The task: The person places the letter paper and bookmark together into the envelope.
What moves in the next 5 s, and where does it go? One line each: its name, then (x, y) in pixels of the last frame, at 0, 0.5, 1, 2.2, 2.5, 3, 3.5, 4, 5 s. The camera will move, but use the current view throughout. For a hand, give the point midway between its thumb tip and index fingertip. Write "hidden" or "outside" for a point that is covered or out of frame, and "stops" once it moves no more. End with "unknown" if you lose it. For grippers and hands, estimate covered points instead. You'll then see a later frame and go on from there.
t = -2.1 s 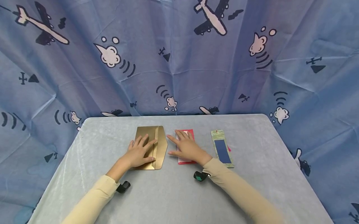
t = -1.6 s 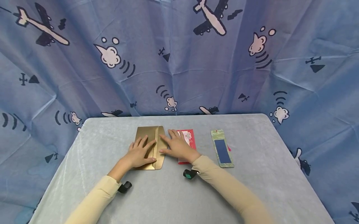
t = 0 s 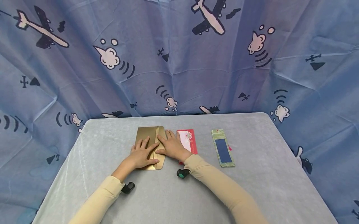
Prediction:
right hand: (163, 143) (163, 143) (163, 143) (163, 143) (163, 143) (163, 143) (163, 143) (163, 142) (183, 134)

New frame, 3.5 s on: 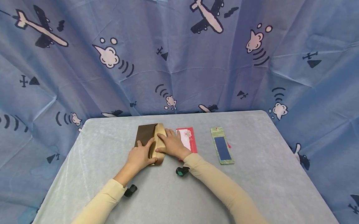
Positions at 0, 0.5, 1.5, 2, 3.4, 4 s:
right hand: (163, 141) (163, 141) (182, 133) (193, 137) (193, 139) (196, 136)

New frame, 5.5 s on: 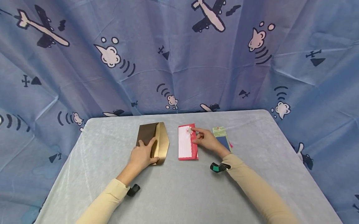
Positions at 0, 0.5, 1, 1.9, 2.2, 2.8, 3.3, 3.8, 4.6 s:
red and white letter paper: (188, 142) (178, 138) (169, 138) (163, 139) (162, 140) (160, 139) (160, 140) stops
right hand: (197, 135) (188, 131) (179, 131) (173, 132) (172, 132) (169, 132) (168, 132) (166, 133) (163, 134)

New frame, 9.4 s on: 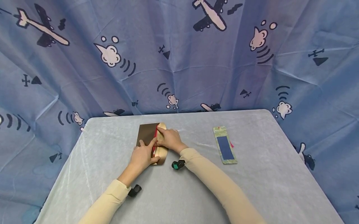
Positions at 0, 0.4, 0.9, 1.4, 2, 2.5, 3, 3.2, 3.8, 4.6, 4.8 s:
right hand: (162, 135) (162, 135) (162, 136) (164, 135) (175, 134) (203, 135) (221, 136) (224, 138) (226, 138) (227, 136) (227, 134)

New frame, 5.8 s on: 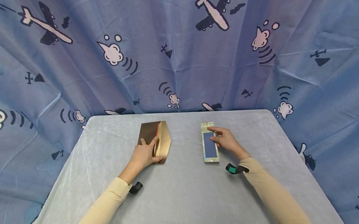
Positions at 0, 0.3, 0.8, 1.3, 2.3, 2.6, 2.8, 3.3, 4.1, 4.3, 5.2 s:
green and blue bookmark: (210, 142) (206, 142) (197, 141) (187, 140) (169, 138) (166, 138) (166, 139) (165, 139) (162, 140) stops
right hand: (214, 133) (210, 133) (202, 132) (192, 131) (176, 129) (173, 129) (172, 130) (172, 130) stops

